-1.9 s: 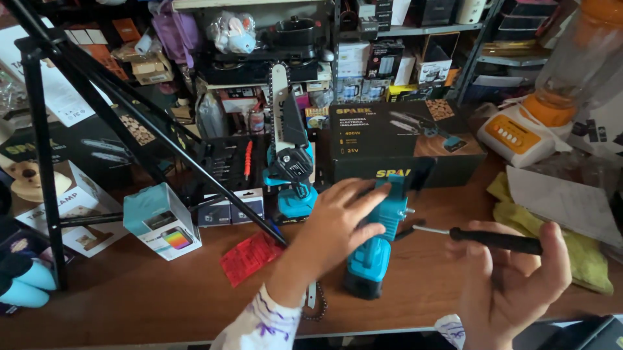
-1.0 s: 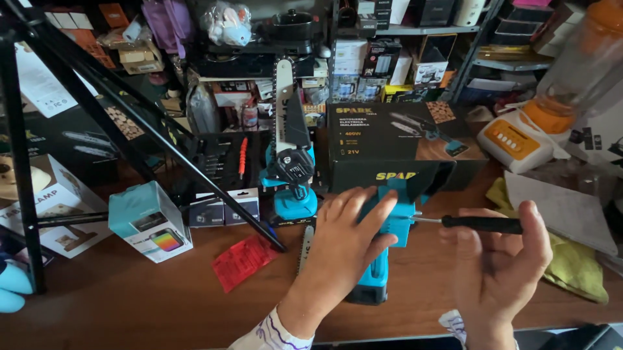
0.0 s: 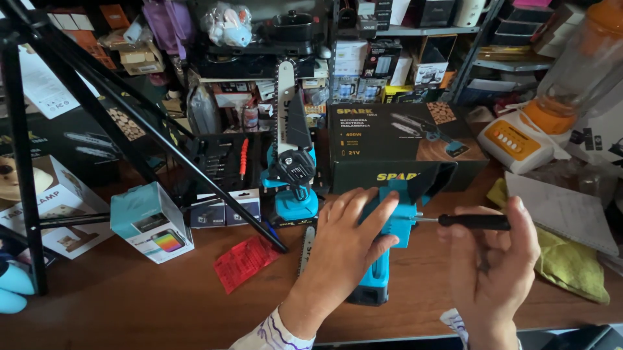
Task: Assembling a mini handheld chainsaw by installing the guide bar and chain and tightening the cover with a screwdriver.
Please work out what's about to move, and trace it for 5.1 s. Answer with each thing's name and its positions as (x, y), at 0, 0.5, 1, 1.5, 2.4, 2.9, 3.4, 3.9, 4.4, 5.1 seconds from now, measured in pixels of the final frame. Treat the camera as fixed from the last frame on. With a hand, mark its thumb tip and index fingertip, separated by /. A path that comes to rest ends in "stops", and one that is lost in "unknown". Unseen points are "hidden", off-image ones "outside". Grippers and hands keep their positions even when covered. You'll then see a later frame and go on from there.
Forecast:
black-handled screwdriver: (462, 222) (456, 221) (452, 215) (453, 212) (439, 200) (450, 208) (459, 205) (461, 206) (457, 209) (458, 215)
teal mini chainsaw body without guide bar: (385, 234) (383, 234) (385, 235) (386, 235) (405, 245) (431, 250) (455, 248) (465, 247) stops
left hand: (395, 237)/(394, 198) (395, 238)/(393, 198) (394, 238)/(394, 197) (395, 239)/(396, 198) (418, 229)/(422, 190) (450, 221)/(455, 201) (443, 217)/(436, 201) (439, 220)/(441, 198) (446, 218)/(431, 206) (448, 223)/(432, 204)
right hand: (462, 232)/(512, 204) (454, 230)/(499, 203) (445, 216)/(473, 196) (453, 215)/(479, 194) (452, 211)/(459, 185) (473, 218)/(461, 190) (467, 215)/(487, 194) (480, 213)/(478, 193) (475, 217)/(490, 202) (476, 226)/(483, 207)

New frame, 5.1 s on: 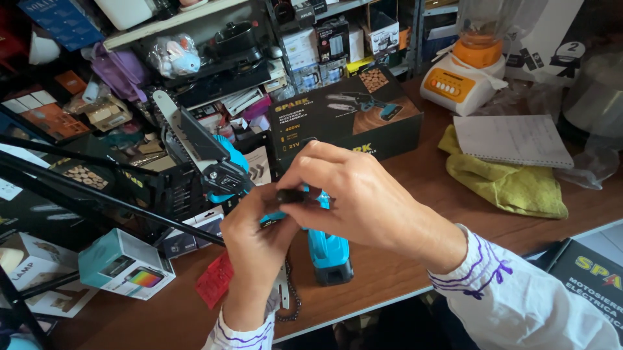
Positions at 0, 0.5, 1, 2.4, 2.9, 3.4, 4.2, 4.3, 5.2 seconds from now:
black-handled screwdriver: (292, 196) (290, 195) (292, 194) (296, 197) (298, 195) (298, 197) (300, 198) (297, 199) (278, 217)
teal mini chainsaw body without guide bar: (324, 222) (324, 222) (326, 222) (330, 222) (330, 222) (331, 222) (332, 222) (331, 221) (306, 221)
left hand: (305, 203)/(288, 191) (305, 203)/(287, 193) (301, 204)/(293, 186) (306, 208)/(294, 194) (303, 209)/(292, 189) (305, 207)/(295, 190) (307, 205)/(288, 196) (305, 204)/(283, 198) (293, 214)/(284, 193)
right hand: (287, 205)/(284, 188) (284, 211)/(277, 170) (297, 201)/(281, 184) (290, 216)/(284, 179) (300, 205)/(288, 187) (302, 203)/(286, 186) (297, 210)/(299, 188) (293, 211)/(294, 189) (329, 197)/(328, 207)

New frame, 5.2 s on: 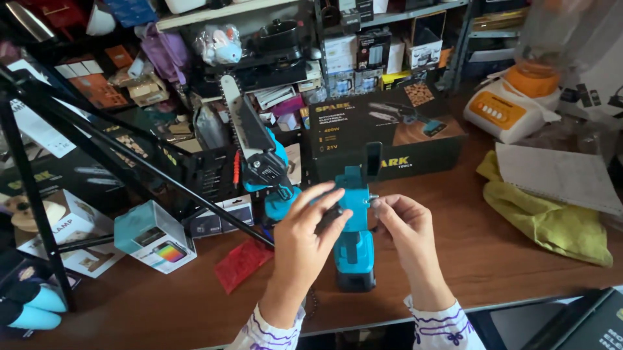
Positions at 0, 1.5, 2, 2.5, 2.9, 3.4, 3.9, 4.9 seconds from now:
black-handled screwdriver: (333, 214) (332, 219) (335, 222) (341, 224) (322, 229) (311, 238) (335, 245) (375, 258)
teal mini chainsaw body without guide bar: (354, 222) (353, 223) (353, 223) (352, 224) (343, 227) (336, 228) (339, 220) (345, 225)
left hand: (348, 213)/(342, 191) (350, 216)/(343, 193) (351, 217)/(346, 194) (342, 223)/(353, 198) (329, 224)/(347, 207) (336, 233)/(331, 206) (351, 291)/(327, 243) (336, 222)/(337, 205)
right hand: (377, 202)/(374, 212) (374, 201)/(376, 211) (376, 202)/(373, 212) (373, 204)/(370, 212) (363, 225)/(362, 222) (359, 243)/(352, 229) (335, 314)/(339, 264) (380, 273)/(380, 256)

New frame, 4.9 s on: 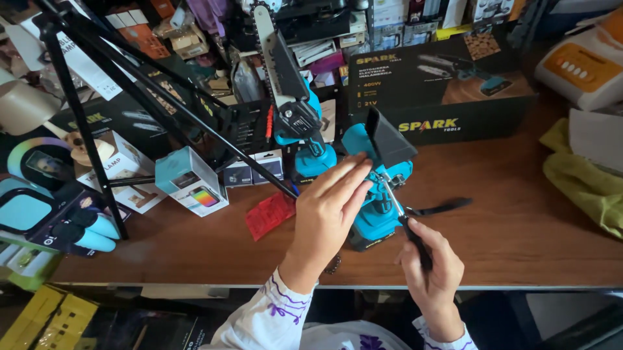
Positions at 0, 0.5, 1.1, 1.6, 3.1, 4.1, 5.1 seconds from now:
teal mini chainsaw body without guide bar: (378, 187) (378, 186) (377, 187) (377, 187) (378, 185) (394, 182) (397, 183)
left hand: (369, 182)/(371, 163) (369, 182)/(371, 163) (368, 182)/(371, 166) (369, 183)/(371, 169) (373, 182)/(373, 172) (386, 178)/(382, 174) (386, 182)/(373, 163)

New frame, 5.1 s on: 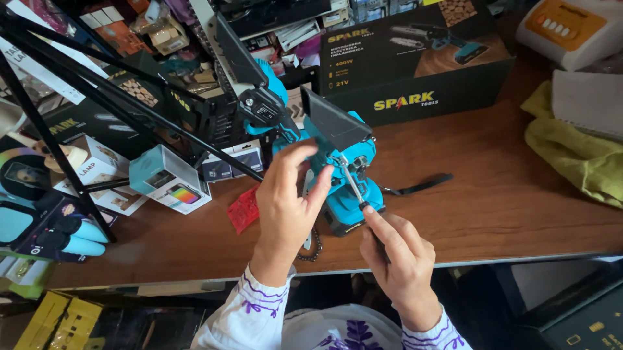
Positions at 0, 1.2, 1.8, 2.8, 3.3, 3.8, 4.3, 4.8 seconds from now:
black-handled screwdriver: (366, 210) (385, 223) (400, 213) (273, 167) (276, 160) (274, 158) hidden hidden
teal mini chainsaw body without guide bar: (344, 167) (339, 169) (326, 162) (307, 157) stops
left hand: (330, 168)/(314, 149) (336, 165)/(306, 133) (335, 170)/(301, 136) (322, 172)/(284, 140) (321, 172)/(285, 141) stops
right hand: (370, 229)/(370, 211) (384, 239)/(398, 233) (403, 229)/(426, 225) (273, 190)/(267, 145) (281, 170)/(277, 138) (271, 170)/(269, 137) (244, 162)/(225, 144) (245, 164)/(233, 148)

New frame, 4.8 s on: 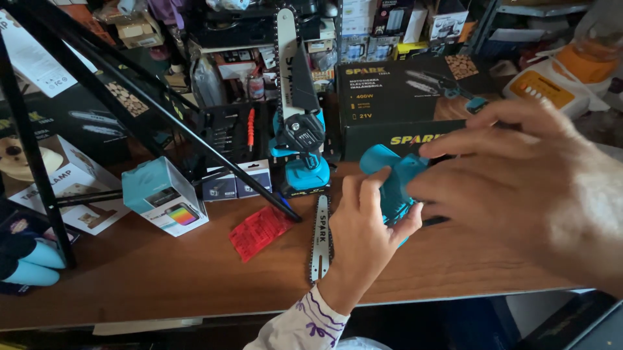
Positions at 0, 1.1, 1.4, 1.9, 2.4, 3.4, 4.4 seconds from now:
left hand: (418, 205)/(384, 171) (418, 211)/(383, 173) (417, 206)/(382, 171) (411, 208)/(381, 171) (421, 208)/(381, 172) (405, 209)/(383, 170) (413, 207)/(383, 171)
right hand: (437, 204)/(417, 186) (448, 225)/(400, 180) (412, 217)/(427, 184) (402, 203)/(417, 168) (418, 204)/(399, 177) (402, 184)/(459, 200) (427, 208)/(427, 202)

